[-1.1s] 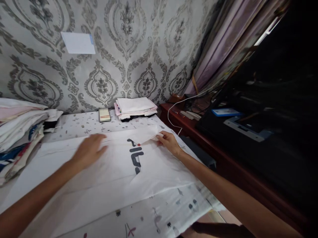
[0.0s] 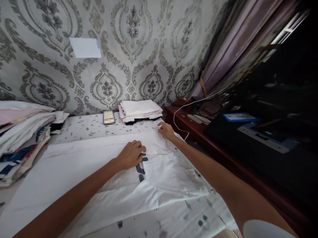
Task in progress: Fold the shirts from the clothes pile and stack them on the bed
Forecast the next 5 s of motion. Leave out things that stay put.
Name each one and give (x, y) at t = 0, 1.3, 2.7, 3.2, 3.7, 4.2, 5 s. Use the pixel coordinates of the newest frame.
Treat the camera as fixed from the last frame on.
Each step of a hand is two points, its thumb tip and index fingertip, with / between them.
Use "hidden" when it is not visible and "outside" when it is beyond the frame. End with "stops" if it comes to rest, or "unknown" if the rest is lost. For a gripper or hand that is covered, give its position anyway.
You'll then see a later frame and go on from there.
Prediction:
white T-shirt with dark logo: (112, 178) (115, 175) (110, 179) (108, 179) stops
left hand: (140, 154)/(144, 152) (81, 168)/(87, 156) (109, 151)/(111, 141) (93, 153)/(92, 142) (86, 154)/(88, 146) (138, 152)/(142, 154) (159, 160)/(162, 153)
right hand: (160, 130)/(157, 126) (144, 137)/(143, 132) (136, 136)/(136, 129) (144, 140)/(143, 133) (166, 141)/(164, 143) (166, 150)/(165, 151) (176, 159)/(174, 158)

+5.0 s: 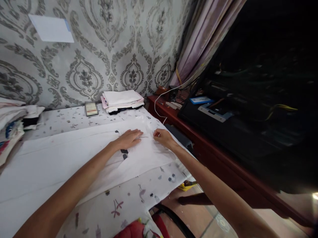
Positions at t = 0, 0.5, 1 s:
left hand: (140, 139)/(143, 135) (142, 145)/(144, 142) (135, 141)/(134, 138)
right hand: (155, 138)/(154, 137) (156, 142)/(154, 142) (150, 139)/(145, 135)

